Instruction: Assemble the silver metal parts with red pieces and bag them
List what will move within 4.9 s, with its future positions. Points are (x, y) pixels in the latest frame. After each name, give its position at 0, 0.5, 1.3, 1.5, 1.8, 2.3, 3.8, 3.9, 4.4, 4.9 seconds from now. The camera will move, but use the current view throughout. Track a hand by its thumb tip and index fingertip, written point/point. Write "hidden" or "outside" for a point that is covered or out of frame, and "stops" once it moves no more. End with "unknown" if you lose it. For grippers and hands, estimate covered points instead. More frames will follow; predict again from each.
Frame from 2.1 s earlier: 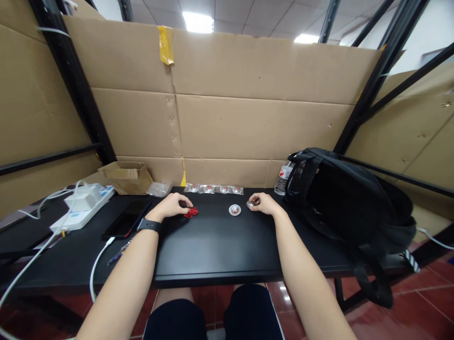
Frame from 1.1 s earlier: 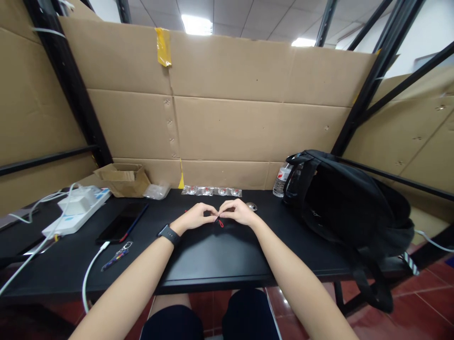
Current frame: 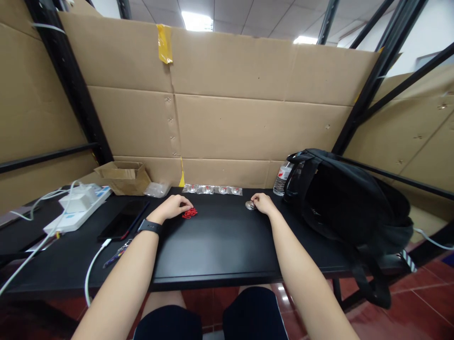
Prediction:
small clear plastic bag: (236, 191) (236, 191) (236, 191) (236, 191) (236, 192) (234, 198) (233, 203) (232, 204) (237, 195) (225, 201)
left hand: (192, 208)/(193, 209) (192, 205)/(193, 206) (191, 204)/(192, 205) (190, 202)/(191, 204) (191, 203)/(192, 204) (193, 204)/(194, 205) (195, 206)/(197, 206) (195, 206)/(197, 206) (195, 206)/(197, 207) (212, 200)/(213, 193)
right hand: (255, 201)/(250, 201) (250, 200)/(248, 202) (246, 207)/(246, 201) (246, 208)/(247, 201) (236, 203)/(236, 195) (237, 204)/(236, 200) (238, 194)/(235, 196) (238, 193)/(235, 195) (245, 186)/(241, 188) (234, 189)/(232, 191)

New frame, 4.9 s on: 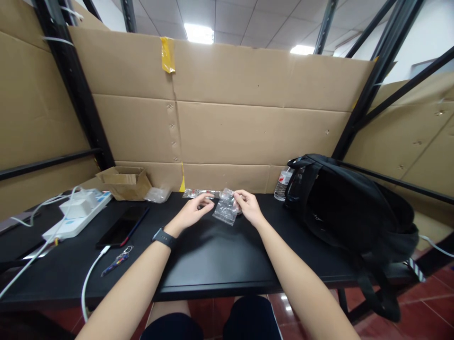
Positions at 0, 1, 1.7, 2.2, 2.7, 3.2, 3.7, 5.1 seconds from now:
small clear plastic bag: (226, 207) (219, 207) (218, 203) (219, 197) (150, 182) (158, 192) (163, 190) hidden
silver metal disc: hidden hidden hidden hidden (235, 211) (235, 209) (236, 209) (238, 201)
left hand: (212, 205)/(214, 198) (215, 210)/(217, 194) (212, 208)/(212, 189) (213, 204)/(214, 204) (149, 188)/(149, 185) (168, 196)/(163, 190) (169, 197)/(162, 184) (205, 205)/(208, 205)
right hand: (235, 194)/(233, 196) (225, 209)/(222, 197) (225, 210)/(226, 190) (227, 205)/(230, 191) (230, 202)/(234, 191) (236, 210)/(233, 199) (236, 213)/(234, 207) (236, 210)/(234, 200)

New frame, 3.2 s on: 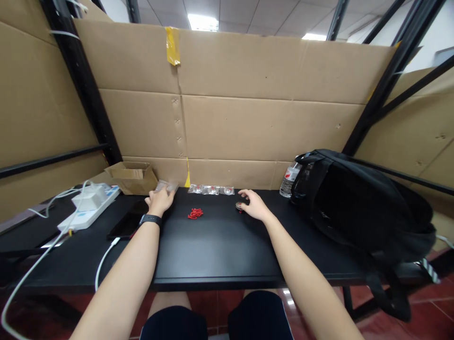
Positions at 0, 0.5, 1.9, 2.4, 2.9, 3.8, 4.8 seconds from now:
silver metal disc: (240, 205) (241, 205) (244, 197) (256, 205) (255, 204) hidden hidden
silver metal disc: hidden hidden hidden (245, 206) (245, 206) (226, 217) (255, 205)
small red peg: hidden hidden (213, 199) (200, 210) hidden hidden hidden
small red peg: hidden hidden hidden (245, 210) (245, 210) (219, 212) (201, 209)
left hand: (174, 191)/(169, 185) (175, 192)/(168, 179) (211, 200)/(213, 200) (199, 211)/(201, 210) (200, 208)/(201, 209) (217, 206)/(217, 209) (199, 208)/(200, 209)
right hand: (241, 205)/(238, 195) (241, 208)/(239, 203) (241, 205)/(239, 196) (257, 210)/(254, 205) (253, 211)/(249, 204) (231, 214)/(228, 212) (260, 200)/(256, 202)

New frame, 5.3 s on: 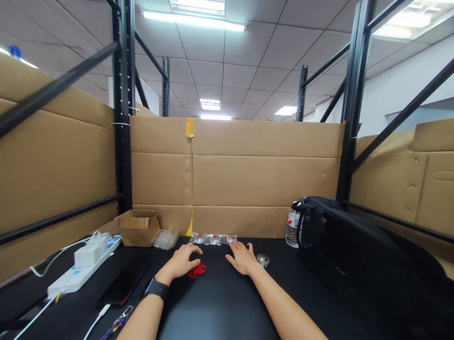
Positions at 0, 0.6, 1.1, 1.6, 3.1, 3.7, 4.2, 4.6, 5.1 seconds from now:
small clear plastic bag: (230, 240) (234, 248) (235, 254) (233, 256) (221, 259) (225, 258) (225, 244) (193, 224) (166, 236)
left hand: (199, 262)/(202, 255) (204, 263)/(206, 258) (211, 267)/(215, 263) (213, 268)/(216, 265) (220, 249)/(214, 251) (221, 255)/(222, 243) (220, 264)/(223, 246) (189, 233)/(190, 234) (169, 237)/(165, 242)
right hand: (228, 257)/(227, 244) (240, 255)/(236, 251) (242, 262)/(237, 255) (241, 257)/(236, 253) (229, 247)/(233, 235) (238, 237)/(242, 234) (230, 249)/(236, 239) (232, 244)/(235, 239) (230, 268)/(229, 255)

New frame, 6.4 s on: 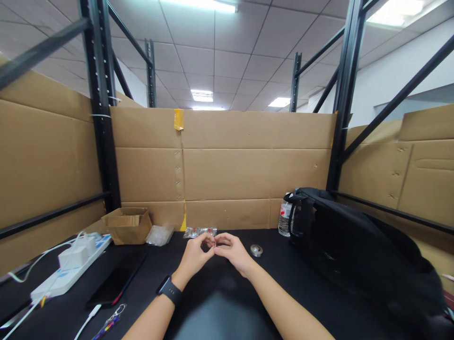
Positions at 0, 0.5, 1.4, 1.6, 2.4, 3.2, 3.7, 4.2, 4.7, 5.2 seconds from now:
small clear plastic bag: (209, 231) (209, 231) (209, 231) (209, 231) (209, 231) (209, 231) (209, 231) (205, 233) (206, 236) (217, 246)
silver metal disc: (219, 244) (249, 240) hidden hidden hidden hidden hidden hidden hidden hidden
silver metal disc: hidden (232, 255) (232, 255) (230, 255) (220, 257) (258, 243) (255, 249) stops
small red peg: (214, 244) (203, 251) hidden hidden hidden hidden hidden hidden hidden hidden
small red peg: hidden (232, 260) (232, 260) (232, 260) (221, 263) (196, 256) hidden hidden hidden hidden
left hand: (213, 247)/(215, 245) (198, 251)/(202, 252) (198, 247)/(198, 250) (204, 247)/(205, 250) (217, 257)/(218, 259) (194, 257)/(197, 257) (192, 259)/(196, 258) (195, 253)/(197, 252) (197, 253)/(199, 251) (200, 252)/(201, 251)
right hand: (214, 251)/(215, 241) (250, 248)/(247, 241) (246, 266)/(237, 251) (234, 259)/(229, 258) (221, 259)/(219, 257) (259, 246)/(254, 241) (254, 244)/(252, 245) (211, 250)/(212, 236) (211, 251)/(211, 236) (222, 254)/(221, 246)

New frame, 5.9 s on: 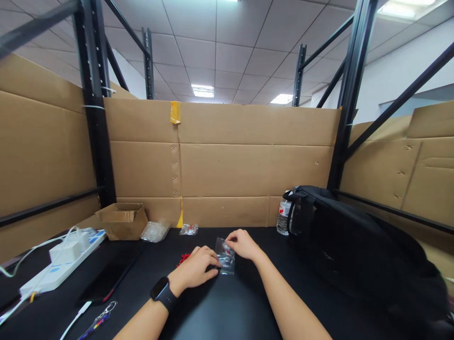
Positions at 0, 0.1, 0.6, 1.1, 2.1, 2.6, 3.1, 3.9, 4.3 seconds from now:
small clear plastic bag: (226, 256) (226, 255) (228, 248) (238, 235) (222, 240) (222, 239) (150, 215) (150, 229) hidden
silver disc assembly with red pegs: (228, 249) (228, 249) (229, 249) (235, 243) hidden hidden (233, 241) (234, 241) (229, 234)
left hand: (217, 273)/(224, 268) (218, 275)/(225, 269) (217, 275)/(225, 264) (216, 276)/(225, 263) (214, 247)/(216, 249) (213, 247)/(216, 249) (152, 224)/(152, 216) (166, 229)/(161, 222) (197, 237)/(199, 234)
right hand: (228, 243)/(224, 245) (229, 241)/(225, 242) (230, 234)/(230, 228) (238, 224)/(236, 221) (225, 237)/(227, 222) (223, 246)/(224, 225) (230, 244)/(228, 234) (234, 246)/(231, 241) (221, 239)/(223, 232)

